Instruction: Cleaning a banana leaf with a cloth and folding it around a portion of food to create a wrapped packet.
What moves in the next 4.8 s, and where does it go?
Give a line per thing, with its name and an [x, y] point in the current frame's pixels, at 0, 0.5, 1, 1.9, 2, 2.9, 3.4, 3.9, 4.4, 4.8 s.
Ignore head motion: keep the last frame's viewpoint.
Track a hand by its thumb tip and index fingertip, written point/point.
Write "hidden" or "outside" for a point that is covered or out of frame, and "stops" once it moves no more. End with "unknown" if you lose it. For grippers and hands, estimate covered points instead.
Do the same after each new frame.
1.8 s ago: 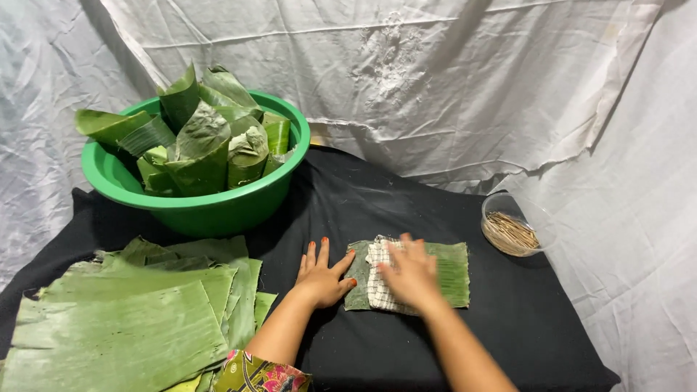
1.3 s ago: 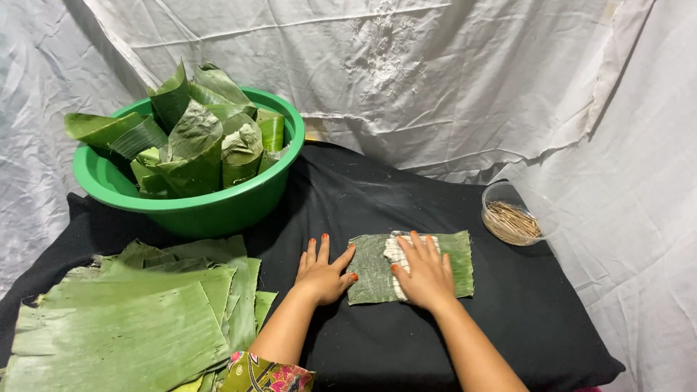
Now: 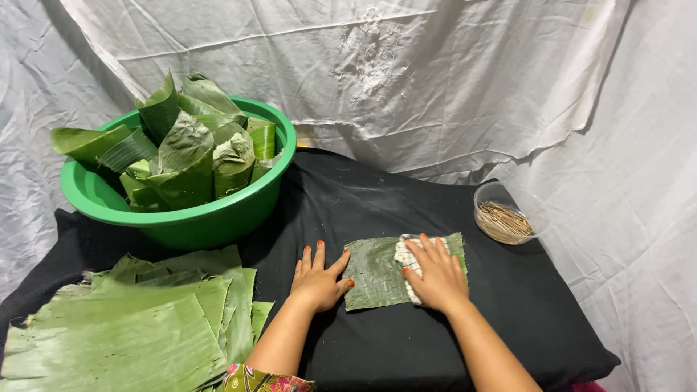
checkered white cloth: [417, 267] [396, 269] [404, 269] [374, 271] [373, 270] [429, 267] [380, 273] [433, 267] [501, 277] [520, 284]
banana leaf piece: [396, 272] [396, 272] [396, 272] [396, 272] [396, 272] [396, 272] [396, 272] [396, 272] [396, 272] [431, 279]
left hand: [350, 280]/[346, 254] [350, 280]/[346, 255] [351, 280]/[345, 254] [351, 281]/[345, 255] [351, 281]/[344, 254] [351, 282]/[345, 255] [351, 281]/[344, 255] [351, 282]/[345, 255] [352, 283]/[349, 254] [363, 323]/[363, 275]
right hand: [407, 270]/[407, 244] [388, 271]/[386, 246] [394, 272]/[395, 246] [367, 276]/[367, 250] [367, 276]/[367, 249] [420, 267]/[423, 241] [370, 279]/[372, 250] [433, 274]/[427, 247] [503, 280]/[495, 250] [520, 295]/[506, 271]

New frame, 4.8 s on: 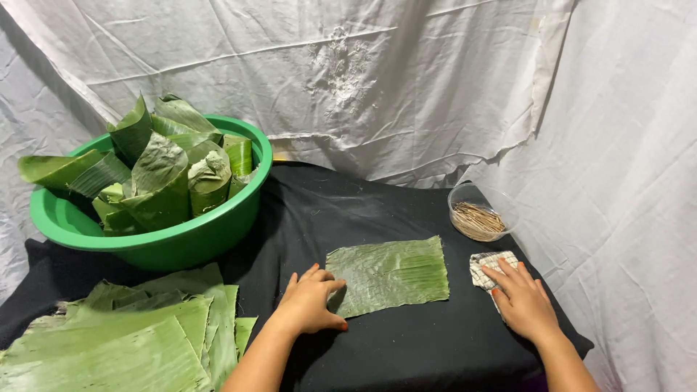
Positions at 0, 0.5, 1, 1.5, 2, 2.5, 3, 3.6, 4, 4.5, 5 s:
checkered white cloth: [493, 279] [512, 288] stops
banana leaf piece: [388, 275] [388, 274] [382, 265] [399, 285] [386, 278] [384, 271] [390, 259] [374, 261] [370, 264] [376, 266] [385, 271]
left hand: [347, 330]/[344, 283] [332, 301]/[337, 304] [333, 275]/[335, 273] [323, 241]/[330, 228] [325, 262]/[320, 248] [329, 270]/[321, 250] [338, 271]/[331, 248] [337, 263]/[308, 230] [335, 255]/[313, 235] [347, 268]/[349, 246] [354, 277]/[369, 256]
right hand: [496, 290]/[483, 267] [475, 294]/[469, 274] [442, 289]/[432, 283] [452, 251]/[447, 243] [421, 250]/[419, 247] [424, 250]/[421, 246] [432, 245]/[430, 242] [417, 263]/[413, 264] [414, 266]/[406, 263] [411, 271]/[408, 267] [411, 275]/[407, 273]

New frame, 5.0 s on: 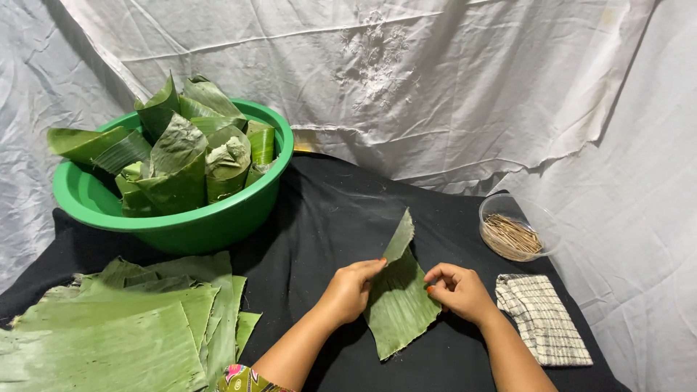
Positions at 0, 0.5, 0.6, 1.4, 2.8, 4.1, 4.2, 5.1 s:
banana leaf piece: [400, 292] [409, 294] [410, 295] [412, 302] [404, 278] [403, 279] [405, 279] [415, 273]
left hand: [368, 283]/[386, 263] [371, 294]/[398, 279] [369, 298]/[399, 281] [363, 368]/[395, 312] [376, 283]/[378, 289] [367, 276]/[366, 287] [372, 276]/[357, 285] [383, 282]/[383, 266]
right hand: [430, 289]/[426, 286] [452, 259]/[445, 244] [448, 261]/[439, 244] [430, 284]/[422, 268] [440, 293]/[420, 279] [430, 275]/[451, 292] [432, 274]/[454, 289] [447, 266]/[452, 239]

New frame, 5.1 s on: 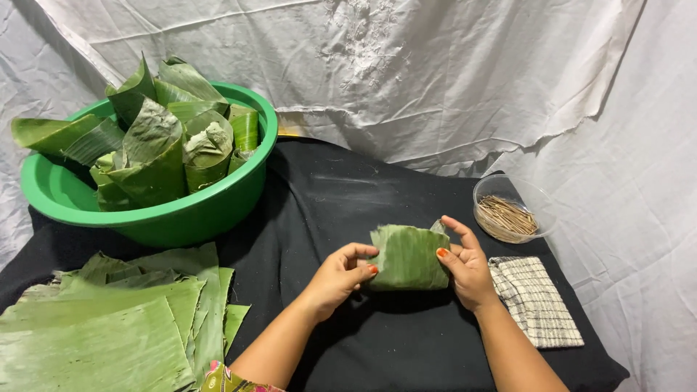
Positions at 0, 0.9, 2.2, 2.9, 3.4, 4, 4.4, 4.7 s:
banana leaf piece: [408, 259] [410, 256] [389, 252] [392, 266] [392, 260] [399, 258] [396, 250] [385, 238]
left hand: [376, 269]/[376, 253] [390, 292]/[376, 257] [394, 281]/[370, 228] [400, 307]/[395, 285] [402, 298]/[388, 292] [401, 299]/[378, 292] [388, 263]/[376, 288] [375, 248]/[372, 279]
right hand: [441, 251]/[446, 223] [442, 244]/[450, 225] [398, 254]/[406, 260] [404, 245]/[411, 254] [406, 241]/[414, 254] [415, 233]/[423, 249] [419, 238]/[419, 234] [399, 273]/[406, 240]

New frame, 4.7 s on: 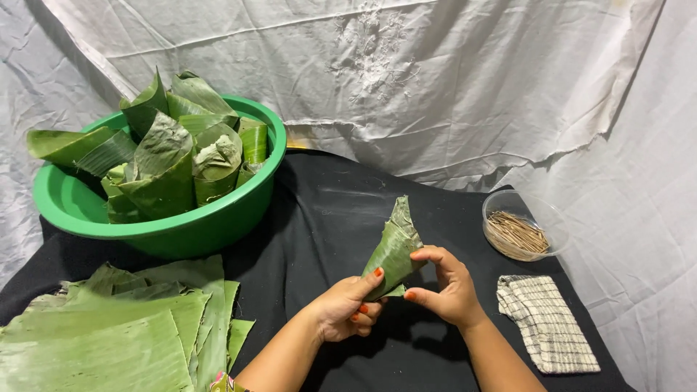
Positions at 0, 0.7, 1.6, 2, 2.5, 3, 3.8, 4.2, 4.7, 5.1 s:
banana leaf piece: [393, 256] [399, 266] [404, 270] [407, 267] [407, 271] [390, 258] [376, 242] [366, 251] [365, 267] [365, 273]
left hand: [382, 266]/[379, 298] [376, 258]/[397, 309] [381, 271]/[380, 289] [397, 297]/[390, 272] [394, 296]/[388, 279] [381, 278]/[365, 260] [376, 273]/[356, 252] [372, 271]/[362, 248] [380, 287]/[375, 284] [377, 289]/[376, 291]
right hand: [407, 292]/[415, 258] [402, 289]/[414, 273] [410, 283]/[423, 267] [406, 285]/[417, 266] [400, 290]/[409, 264] [411, 271]/[427, 241] [391, 279]/[386, 257] [395, 276]/[388, 264] [393, 284]/[384, 270] [394, 286]/[383, 273]

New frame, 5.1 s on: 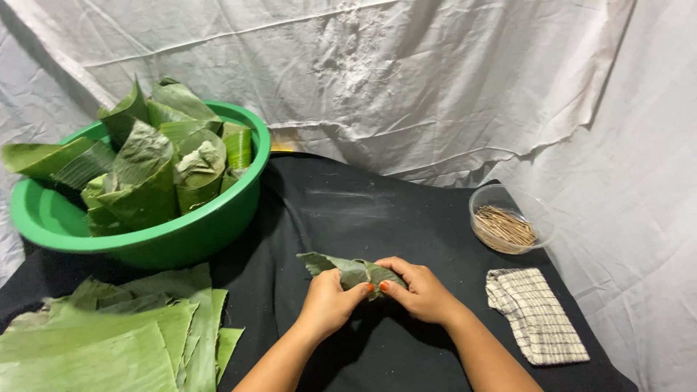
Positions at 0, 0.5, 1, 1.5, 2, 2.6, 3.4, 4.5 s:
banana leaf piece: [354, 271] [357, 262] [453, 222] [450, 226] [446, 226] [445, 223] [438, 225] [438, 222]
wooden toothpick: hidden hidden hidden hidden hidden [514, 201] [466, 227] [462, 227]
left hand: [366, 287]/[366, 288] [369, 270]/[365, 280] [462, 228]/[452, 227] [455, 232]/[447, 249] [457, 231]/[452, 244] [454, 227]/[451, 242] [450, 237]/[443, 240] [446, 227]/[443, 232]
right hand: [383, 283]/[372, 270] [408, 251]/[399, 239] [562, 190]/[557, 177] [513, 216]/[497, 221] [501, 220]/[504, 228] [525, 212]/[525, 218] [477, 235]/[471, 229] [471, 230]/[465, 227]

